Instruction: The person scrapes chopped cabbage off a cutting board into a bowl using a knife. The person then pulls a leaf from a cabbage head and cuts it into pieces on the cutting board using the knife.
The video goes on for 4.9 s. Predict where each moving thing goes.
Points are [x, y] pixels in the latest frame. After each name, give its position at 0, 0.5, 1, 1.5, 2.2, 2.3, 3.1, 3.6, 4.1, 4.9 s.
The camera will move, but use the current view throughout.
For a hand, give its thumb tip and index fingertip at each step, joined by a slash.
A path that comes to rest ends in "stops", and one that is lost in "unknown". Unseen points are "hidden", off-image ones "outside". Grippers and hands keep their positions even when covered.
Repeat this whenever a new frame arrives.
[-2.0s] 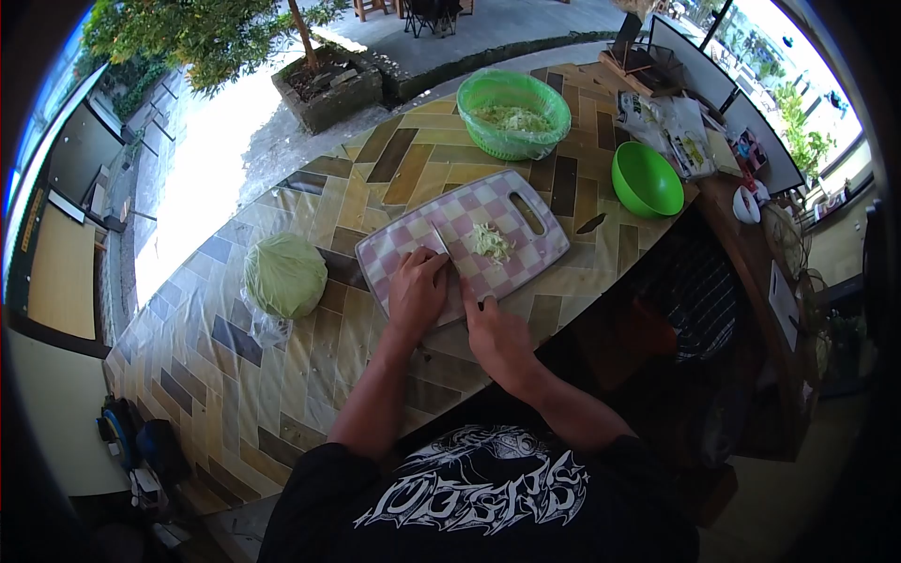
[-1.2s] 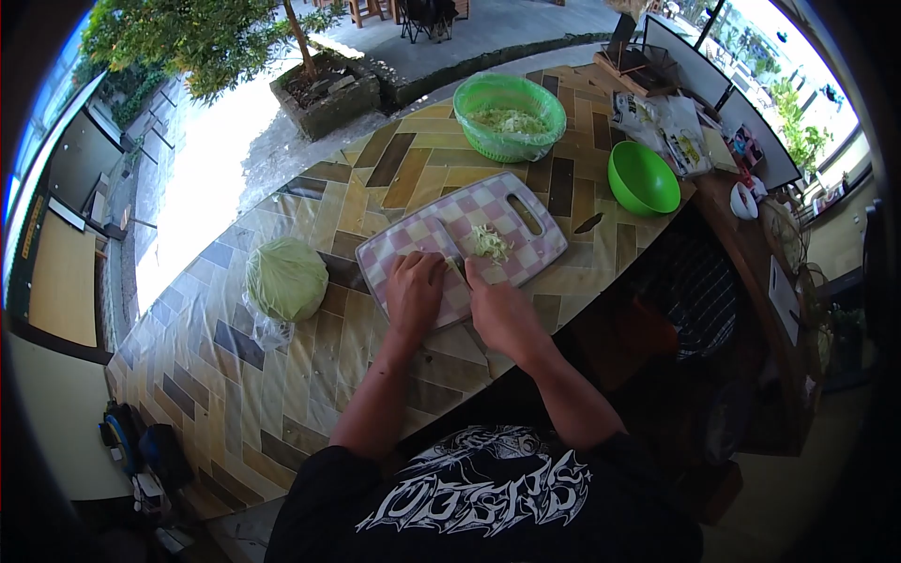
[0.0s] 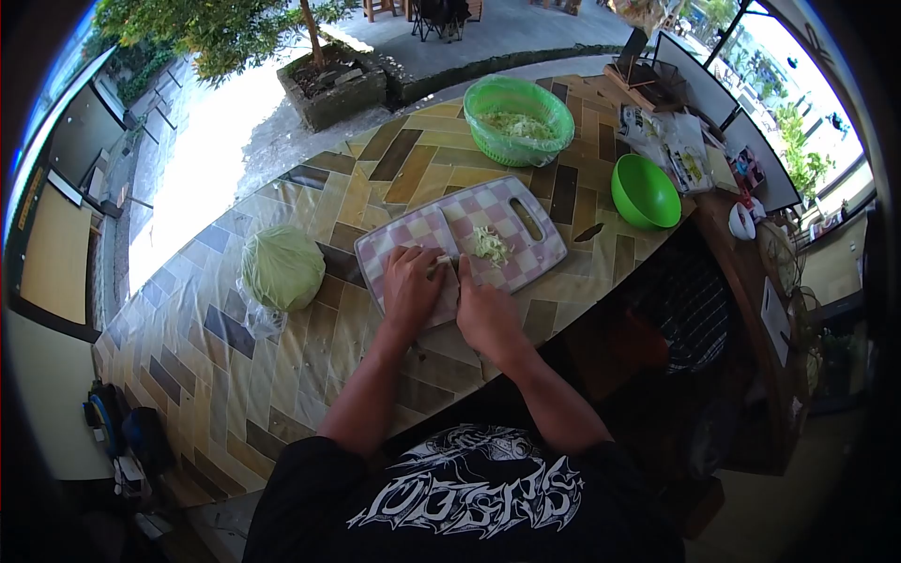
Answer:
kitchen knife: [456, 253] [452, 247] [452, 242] [452, 250] [448, 250] [451, 245] [444, 245] [459, 271] [467, 255] [458, 268]
right hand: [467, 301]/[471, 260] [463, 298]/[467, 256] [463, 294]/[467, 251] [464, 298]/[465, 254] [455, 305]/[462, 263] [459, 300]/[466, 255] [448, 296]/[457, 255] [482, 311]/[475, 270] [479, 293]/[479, 252] [473, 312]/[468, 272]

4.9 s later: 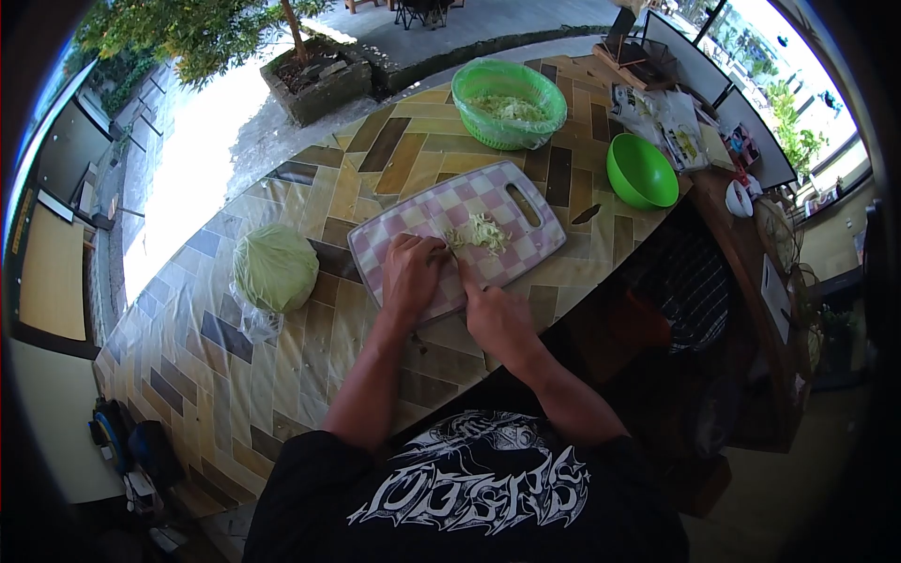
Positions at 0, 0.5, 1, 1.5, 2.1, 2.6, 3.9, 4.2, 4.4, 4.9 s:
kitchen knife: [455, 258] [450, 242] [449, 237] [450, 234] [449, 232] [452, 240] [447, 234] stops
right hand: [473, 301]/[465, 261] [467, 291]/[463, 250] [461, 292]/[462, 250] [461, 281]/[461, 242] [466, 273]/[465, 230] [470, 279]/[469, 238] [463, 273]/[462, 233] [455, 281]/[456, 239] stops

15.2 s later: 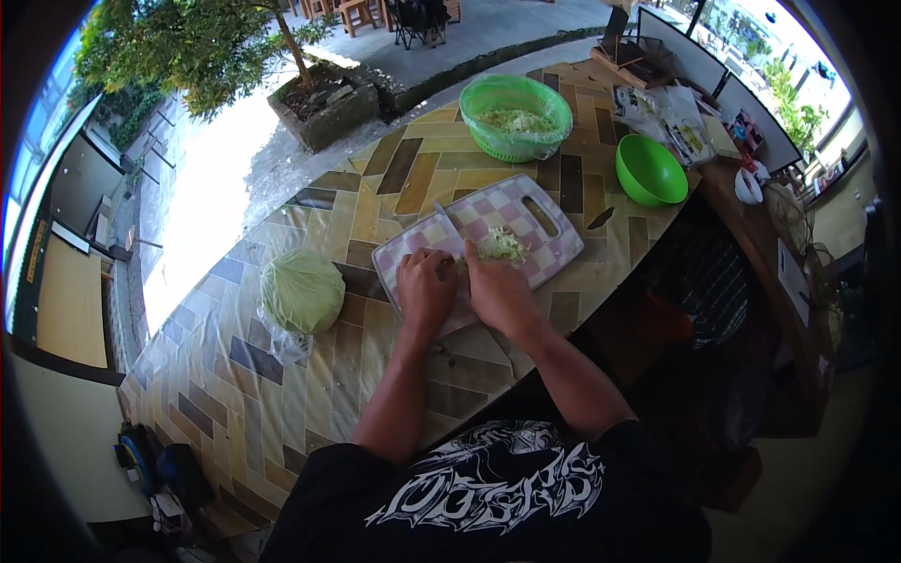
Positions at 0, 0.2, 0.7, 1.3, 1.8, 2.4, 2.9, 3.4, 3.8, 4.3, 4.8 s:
kitchen knife: [456, 236] [463, 240] [466, 266] [460, 258] [457, 252] [455, 248] [455, 245] [455, 246] [455, 250] [462, 270] [496, 258]
right hand: [478, 281]/[474, 241] [484, 278]/[480, 238] [489, 314]/[480, 268] [481, 306]/[475, 264] [475, 301]/[473, 260] [472, 294]/[469, 255] [471, 292]/[469, 252] [470, 292]/[470, 251] [472, 298]/[470, 257] [489, 318]/[480, 278] [513, 296]/[511, 257]

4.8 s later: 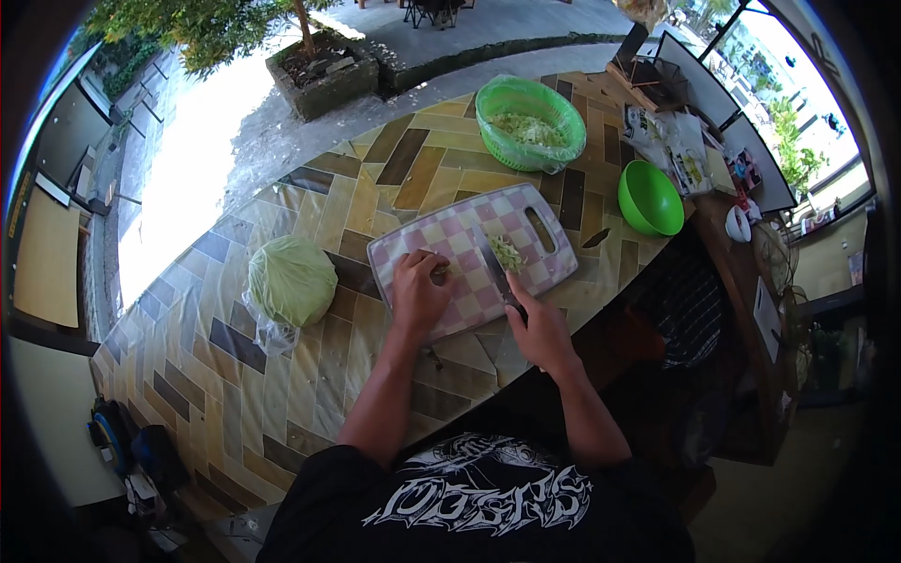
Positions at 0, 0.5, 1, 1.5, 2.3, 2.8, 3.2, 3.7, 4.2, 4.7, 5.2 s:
kitchen knife: [496, 270] [472, 287] [463, 255] [461, 255] [456, 262] [455, 257] [458, 266] [454, 266] stops
right hand: [507, 309]/[510, 271] [484, 328]/[484, 289] [487, 305]/[480, 262] [486, 304]/[476, 261] [474, 312]/[473, 270] [472, 308]/[471, 266] [477, 319]/[476, 276] [472, 317]/[470, 277] [478, 317]/[473, 273] [468, 303]/[466, 260] [470, 312]/[469, 268]

